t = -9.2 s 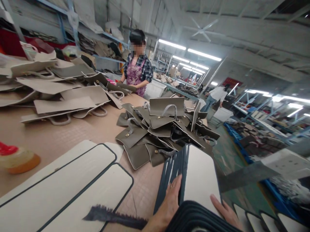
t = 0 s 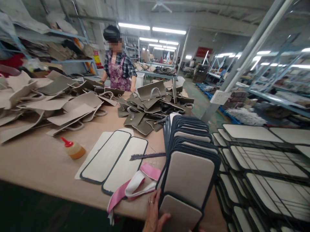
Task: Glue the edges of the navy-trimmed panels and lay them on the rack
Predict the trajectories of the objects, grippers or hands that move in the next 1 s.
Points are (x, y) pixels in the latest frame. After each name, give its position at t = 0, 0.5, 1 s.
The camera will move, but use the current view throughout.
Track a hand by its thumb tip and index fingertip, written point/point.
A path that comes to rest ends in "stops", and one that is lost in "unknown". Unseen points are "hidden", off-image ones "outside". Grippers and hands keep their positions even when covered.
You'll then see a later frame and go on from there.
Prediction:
navy-trimmed white panel: (179, 216) (176, 227) (173, 221)
left hand: (163, 214)/(159, 191) (164, 210)/(158, 191) (163, 201)/(157, 189)

